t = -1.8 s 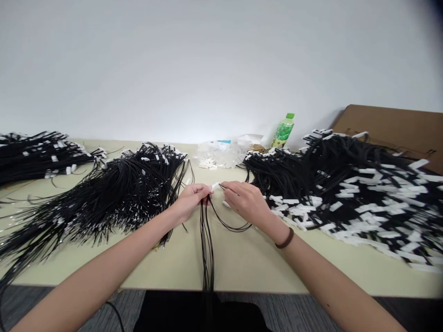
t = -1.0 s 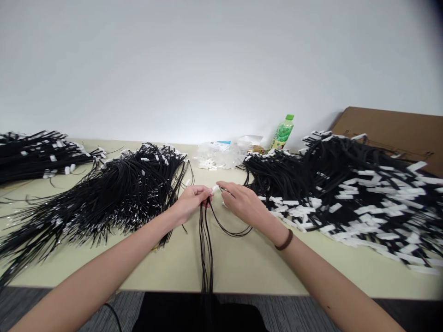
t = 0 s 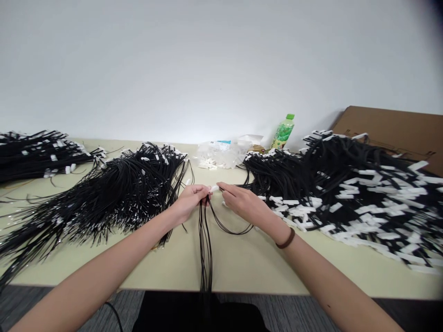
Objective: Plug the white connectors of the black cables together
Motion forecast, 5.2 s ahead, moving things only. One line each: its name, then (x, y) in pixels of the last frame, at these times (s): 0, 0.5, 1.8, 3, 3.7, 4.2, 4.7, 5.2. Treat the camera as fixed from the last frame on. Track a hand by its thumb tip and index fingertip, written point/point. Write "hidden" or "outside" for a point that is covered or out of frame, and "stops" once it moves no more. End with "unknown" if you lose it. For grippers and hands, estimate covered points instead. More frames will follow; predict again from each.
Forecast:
right hand: (228, 197)/(225, 200) (227, 198)/(225, 200) (224, 195)/(223, 200) (215, 206)/(208, 203) (216, 206)/(210, 205) (249, 168)/(246, 172) (270, 159)/(268, 154) (230, 188)/(234, 196)

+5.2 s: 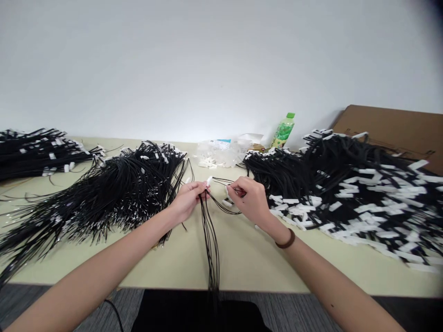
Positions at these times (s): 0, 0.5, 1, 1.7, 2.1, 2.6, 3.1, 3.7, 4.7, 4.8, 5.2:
left hand: (211, 183)/(209, 188) (212, 184)/(210, 187) (212, 183)/(210, 187) (212, 183)/(210, 187) (213, 184)/(212, 189) (219, 190)/(216, 197) (220, 191)/(217, 196) (212, 185)/(212, 189) (210, 182)/(210, 186) stops
right hand: (230, 187)/(234, 195) (231, 186)/(237, 195) (232, 186)/(235, 195) (232, 185)/(235, 195) (230, 186)/(233, 197) (227, 192)/(227, 196) (228, 191)/(229, 198) (219, 203)/(212, 201) (218, 205)/(207, 200) stops

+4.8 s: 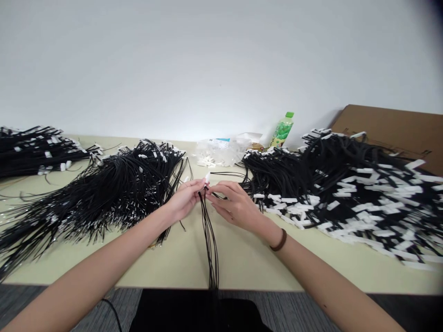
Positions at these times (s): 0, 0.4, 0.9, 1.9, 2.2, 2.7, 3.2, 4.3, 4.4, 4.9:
left hand: (208, 180)/(209, 185) (209, 181)/(209, 184) (208, 180)/(209, 184) (206, 179)/(207, 182) (204, 177)/(204, 179) (199, 174)/(200, 175) (206, 177)/(205, 180) (210, 182)/(209, 186) stops
right hand: (216, 204)/(206, 199) (217, 205)/(206, 198) (214, 207)/(203, 200) (247, 167)/(239, 167) (279, 153)/(270, 157) (269, 157)/(265, 151) (283, 153)/(280, 153) (231, 185)/(231, 186) stops

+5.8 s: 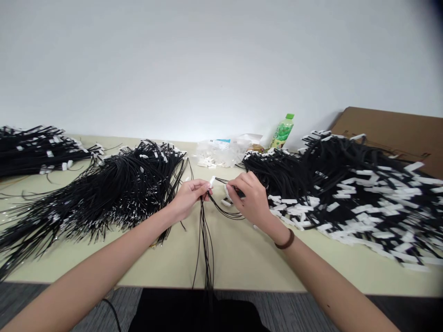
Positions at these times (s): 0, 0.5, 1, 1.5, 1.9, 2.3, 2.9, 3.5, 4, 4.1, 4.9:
right hand: (229, 187)/(230, 189) (226, 192)/(227, 197) (226, 190)/(227, 196) (216, 207)/(207, 204) (217, 200)/(207, 200) (242, 170)/(237, 174) (256, 164)/(252, 163) (233, 182)/(235, 190) (233, 183)/(232, 189) (232, 184)/(232, 192) (233, 181)/(234, 192)

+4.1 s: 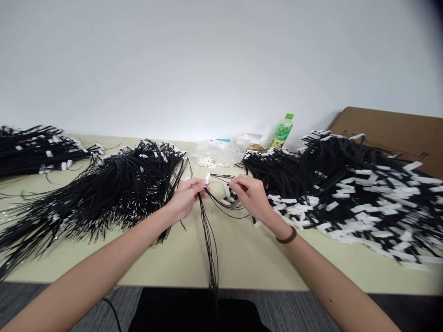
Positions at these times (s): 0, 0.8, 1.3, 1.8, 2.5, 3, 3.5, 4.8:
left hand: (209, 182)/(208, 185) (211, 182)/(209, 186) (216, 188)/(213, 194) (217, 190)/(215, 197) (218, 191)/(216, 198) (219, 192)/(216, 199) (217, 189)/(215, 195) (209, 181)/(207, 185)
right hand: (232, 183)/(232, 191) (233, 181)/(234, 192) (227, 187)/(230, 192) (226, 191)/(231, 199) (226, 192)/(227, 199) (227, 191)/(227, 199) (225, 189)/(224, 193) (216, 201)/(209, 191)

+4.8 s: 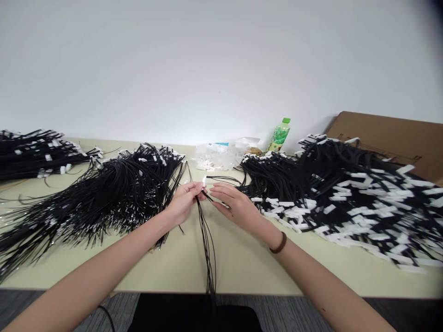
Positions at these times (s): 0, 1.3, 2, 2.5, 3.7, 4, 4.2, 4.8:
right hand: (214, 205)/(208, 195) (220, 194)/(216, 187) (212, 205)/(207, 202) (212, 202)/(209, 201) (224, 190)/(217, 188) (270, 161)/(269, 164) (267, 163)/(264, 157) (223, 192)/(222, 192)

